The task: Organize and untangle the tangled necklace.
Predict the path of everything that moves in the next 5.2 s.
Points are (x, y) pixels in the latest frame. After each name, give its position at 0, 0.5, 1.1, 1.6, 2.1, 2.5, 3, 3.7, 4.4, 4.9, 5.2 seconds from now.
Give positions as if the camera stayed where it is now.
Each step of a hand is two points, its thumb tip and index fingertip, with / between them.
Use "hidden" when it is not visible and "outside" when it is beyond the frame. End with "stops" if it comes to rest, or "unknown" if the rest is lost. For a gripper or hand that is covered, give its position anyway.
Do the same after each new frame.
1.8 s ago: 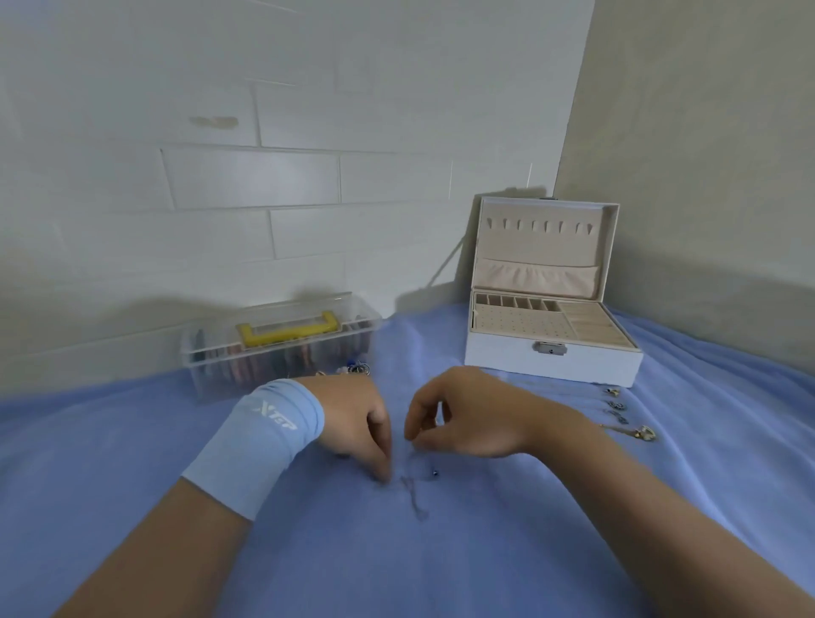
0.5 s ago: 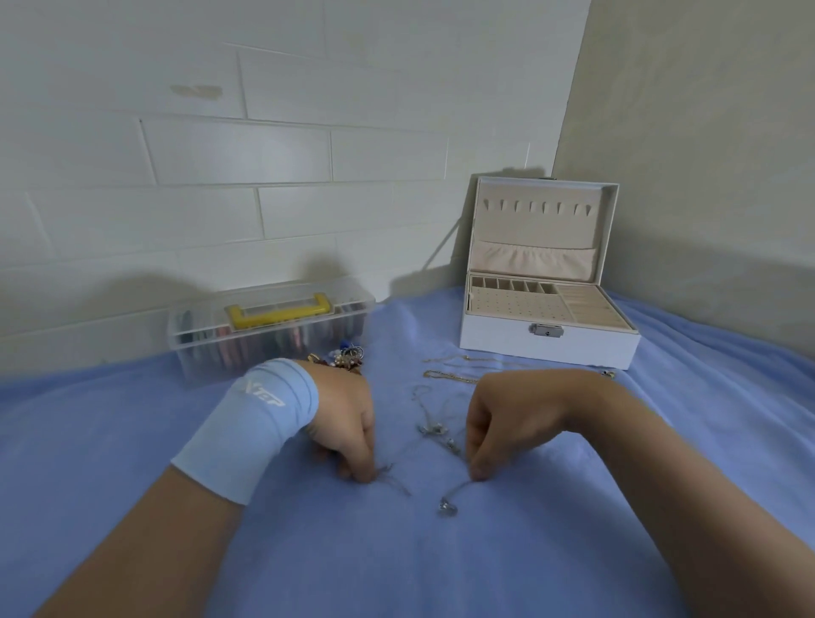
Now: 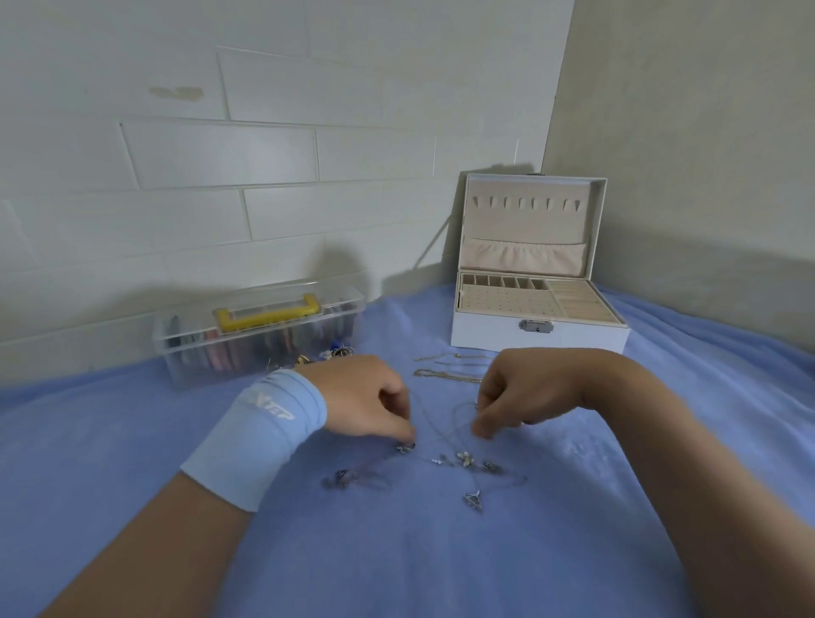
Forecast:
thin silver necklace with butterfly pendant: (453, 456) (427, 464) (424, 466) (428, 454) (419, 434) (432, 431) (432, 429) (428, 427) (430, 426) (417, 427) (414, 424)
silver necklace with triangle pendant: (488, 478) (481, 478) (483, 476) (499, 476) (499, 476) (499, 476) (499, 476) (499, 476) (487, 470) (488, 458) (481, 454)
left hand: (417, 435)/(400, 430) (360, 480)/(351, 470) (368, 453)/(364, 451) (425, 412)/(436, 413) (356, 374)/(355, 384) (426, 401)/(437, 415) (430, 409)/(416, 424) (425, 388)/(417, 400) (440, 398)/(437, 403) (438, 367)/(443, 375) (448, 364)/(446, 379)
right hand: (473, 433)/(500, 435) (500, 483)/(501, 473) (526, 526)/(531, 512) (484, 411)/(462, 402) (496, 393)/(495, 393) (507, 352)/(495, 362) (499, 350)/(491, 356) (448, 406)/(474, 407) (466, 408)/(468, 407) (466, 383)/(453, 363) (461, 365)/(454, 373)

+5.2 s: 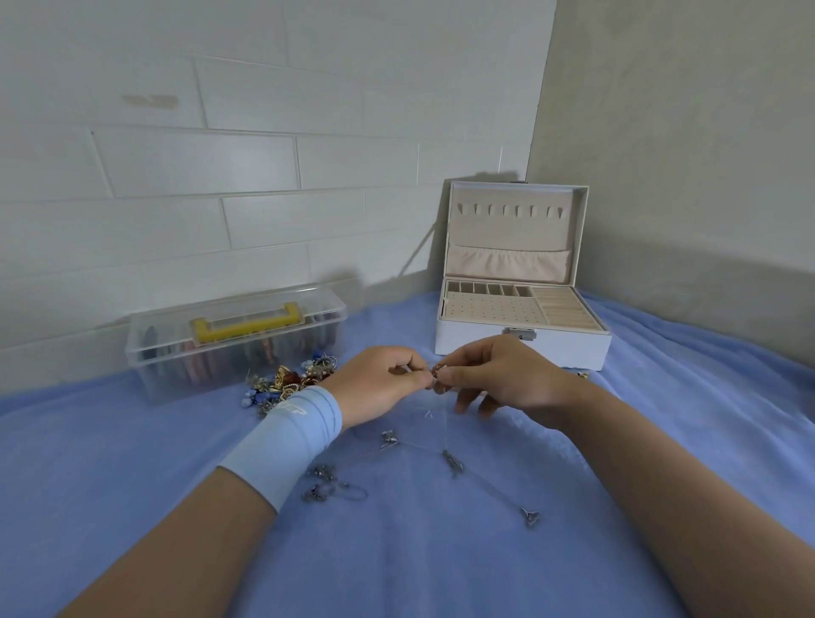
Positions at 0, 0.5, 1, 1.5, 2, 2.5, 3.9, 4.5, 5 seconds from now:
thin silver necklace with butterfly pendant: (395, 435) (396, 432) (397, 420) (401, 414) (393, 411) hidden (393, 413) stops
silver necklace with triangle pendant: (458, 466) (458, 456) (462, 432) (471, 427) (465, 424) (477, 421) (458, 378) (481, 376) (522, 407)
left hand: (429, 373)/(427, 388) (416, 364)/(425, 377) (404, 358)/(408, 374) (403, 356)/(408, 368) (399, 366)/(409, 359) (429, 408)/(425, 412) (400, 385)/(416, 386) (417, 351)/(420, 364) (434, 382)/(431, 387)
right hand: (442, 374)/(435, 383) (445, 371)/(430, 372) (446, 385)/(432, 379) (448, 379)/(443, 390) (453, 394)/(469, 401) (489, 403)/(496, 408) (494, 364)/(503, 384) (561, 390)/(549, 396) (615, 438)/(611, 432)

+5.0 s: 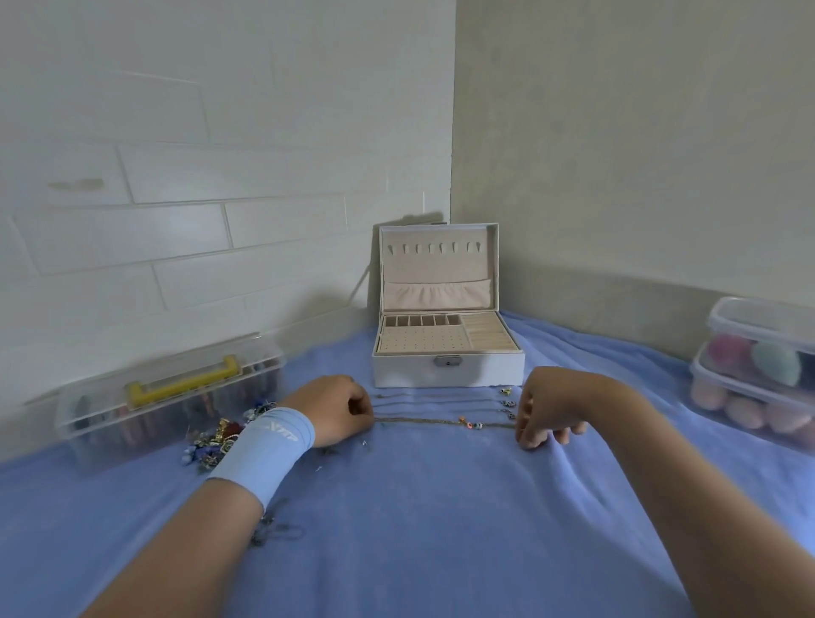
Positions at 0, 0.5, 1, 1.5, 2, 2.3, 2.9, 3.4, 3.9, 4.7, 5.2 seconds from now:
thin silver necklace with butterfly pendant: (344, 452) (344, 452) (348, 456) (355, 523) (324, 473) (325, 475) (349, 481) (380, 500) (386, 496) (377, 502) (380, 504)
silver necklace with triangle pendant: (446, 429) (420, 431) stops
dark silver chain necklace: (269, 528) (269, 528) (269, 528) (269, 528) (269, 528) (269, 528) (269, 528) (269, 528) (269, 528) (253, 543) (249, 531)
left hand: (370, 416)/(367, 421) (338, 410)/(343, 413) (324, 498)/(319, 497) (338, 551)/(346, 549) (317, 459)/(325, 457) (316, 458)/(315, 452) (320, 488)/(296, 498) (327, 467)/(319, 456) (282, 429)/(296, 429) (283, 535)/(276, 527) (285, 494)/(281, 501)
right hand: (529, 446)/(527, 441) (428, 411)/(425, 411) (377, 465)/(371, 464) (368, 507)/(347, 494) (358, 502)/(355, 500) (385, 499)/(395, 497) (366, 476)/(378, 476) (363, 441)/(383, 452) (386, 446)/(401, 445) (312, 503)/(313, 502) (304, 501)/(296, 503)

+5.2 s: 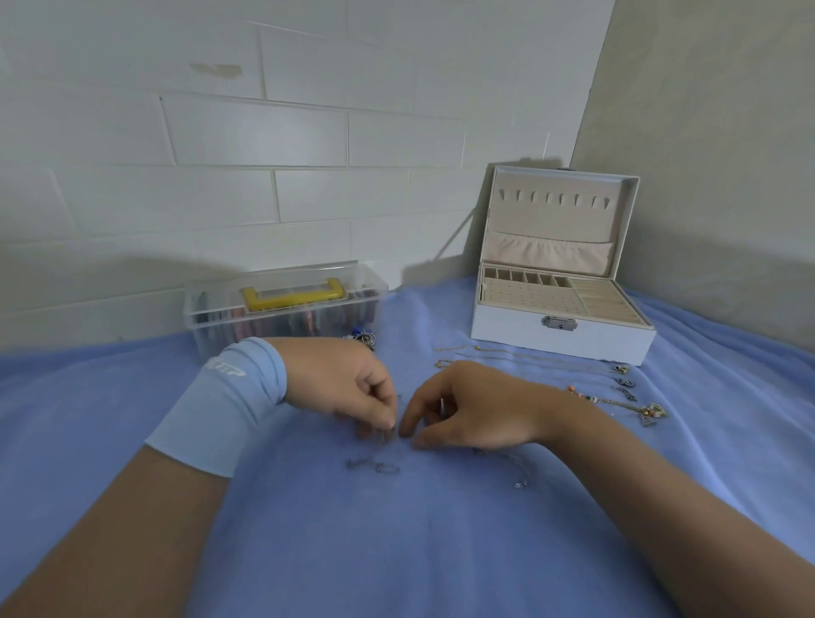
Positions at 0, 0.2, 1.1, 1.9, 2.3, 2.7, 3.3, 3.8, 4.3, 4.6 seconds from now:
thin silver necklace with butterfly pendant: (490, 456) (481, 450) (476, 443) (468, 438) (452, 429) (444, 423) (506, 470) (501, 449) stops
dark silver chain necklace: (379, 452) (389, 421) (389, 406) (388, 430) (390, 414) (354, 345) (356, 358) (480, 311) (499, 301) (503, 309)
left hand: (395, 424)/(391, 430) (404, 378)/(397, 389) (398, 349)/(403, 367) (367, 384)/(376, 393) (351, 325)/(353, 346) (342, 296)/(341, 298) (381, 298)/(376, 319) (474, 256)/(488, 263) (482, 291)/(503, 330) (493, 333)/(500, 316)
right hand: (411, 435)/(402, 435) (427, 415)/(418, 427) (411, 398)/(406, 400) (421, 411)/(439, 418) (426, 411)/(441, 424) (436, 420)/(452, 429) (466, 464)/(459, 456) (472, 325)/(467, 349) (500, 284)/(484, 287) (517, 275)/(502, 278)

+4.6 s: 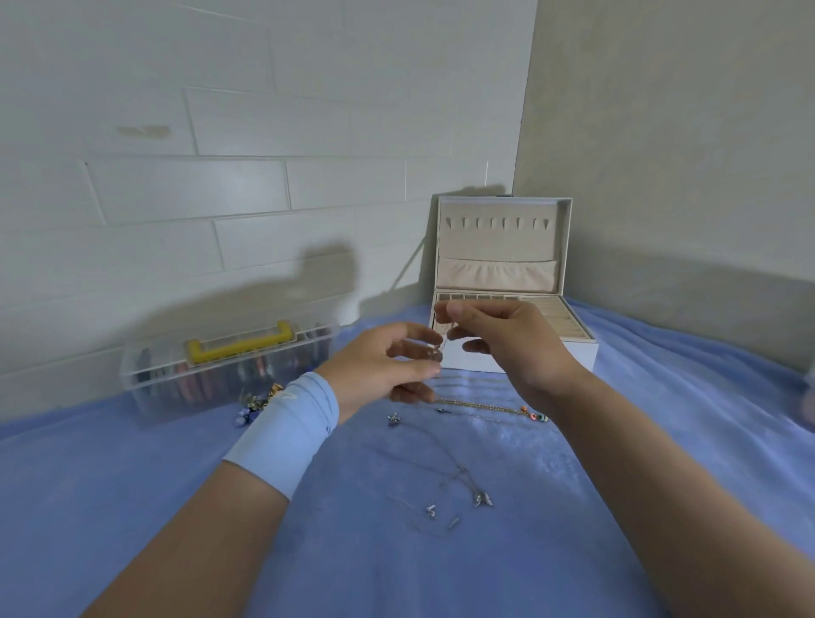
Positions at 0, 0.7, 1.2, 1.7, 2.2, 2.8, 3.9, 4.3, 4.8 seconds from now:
thin silver necklace with butterfly pendant: (453, 482) (453, 482) (453, 482) (453, 482) (453, 482) (453, 482) (432, 484) (428, 486) (388, 477)
dark silver chain necklace: (439, 342) (442, 350) (442, 350) (426, 312) (457, 331) (501, 440) hidden hidden hidden
left hand: (436, 364)/(442, 346) (451, 337)/(448, 327) (439, 330)/(441, 326) (373, 306)/(358, 322) (384, 325)/(388, 332) (416, 416)/(415, 416) (341, 452)/(335, 453) (400, 470)/(407, 459) (342, 489)/(334, 484)
right hand: (452, 306)/(438, 310) (450, 328)/(433, 314) (478, 347)/(418, 318) (472, 324)/(458, 316) (533, 349)/(512, 355) (578, 452)/(582, 448) (439, 453)/(435, 452) (445, 487)/(425, 476) (418, 464)/(421, 462)

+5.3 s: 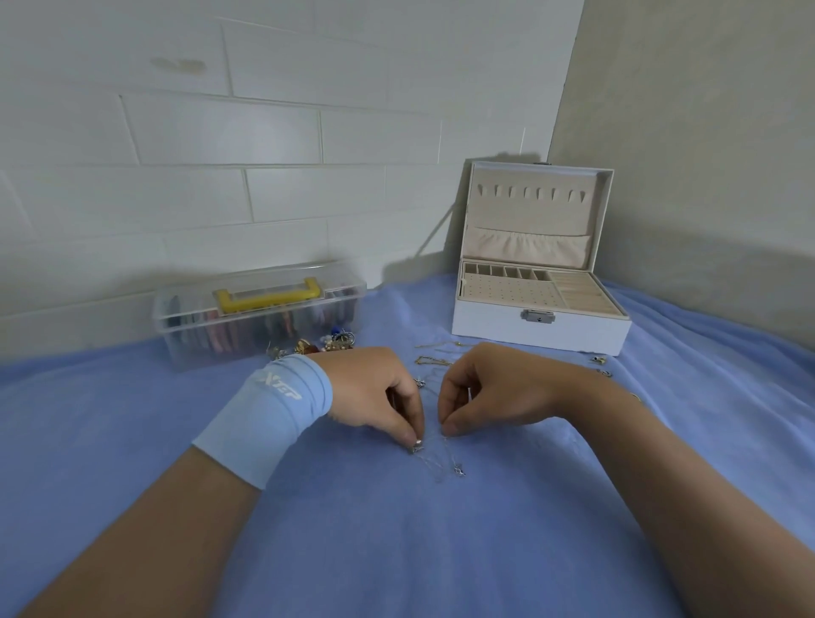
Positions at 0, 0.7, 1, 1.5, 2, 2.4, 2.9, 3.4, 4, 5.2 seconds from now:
thin silver necklace with butterfly pendant: (424, 446) (412, 419) (410, 403) (403, 394) (404, 372) (399, 364) (410, 368) (407, 362) (401, 367) (480, 288)
left hand: (422, 443)/(425, 441) (397, 377)/(395, 384) (405, 368)/(406, 374) (385, 345)/(386, 355) (394, 347)/(396, 356) (388, 357)/(398, 354) (368, 356)/(390, 360) (402, 346)/(409, 338) (334, 266)/(342, 267) (404, 343)/(424, 343)
right hand: (445, 426)/(443, 424) (442, 417)/(440, 418) (400, 385)/(404, 388) (402, 383)/(409, 402) (403, 357)/(401, 368) (406, 357)/(403, 369) (412, 335)/(410, 350) (402, 330)/(403, 364) (406, 365)/(412, 384) (505, 234)/(454, 242)

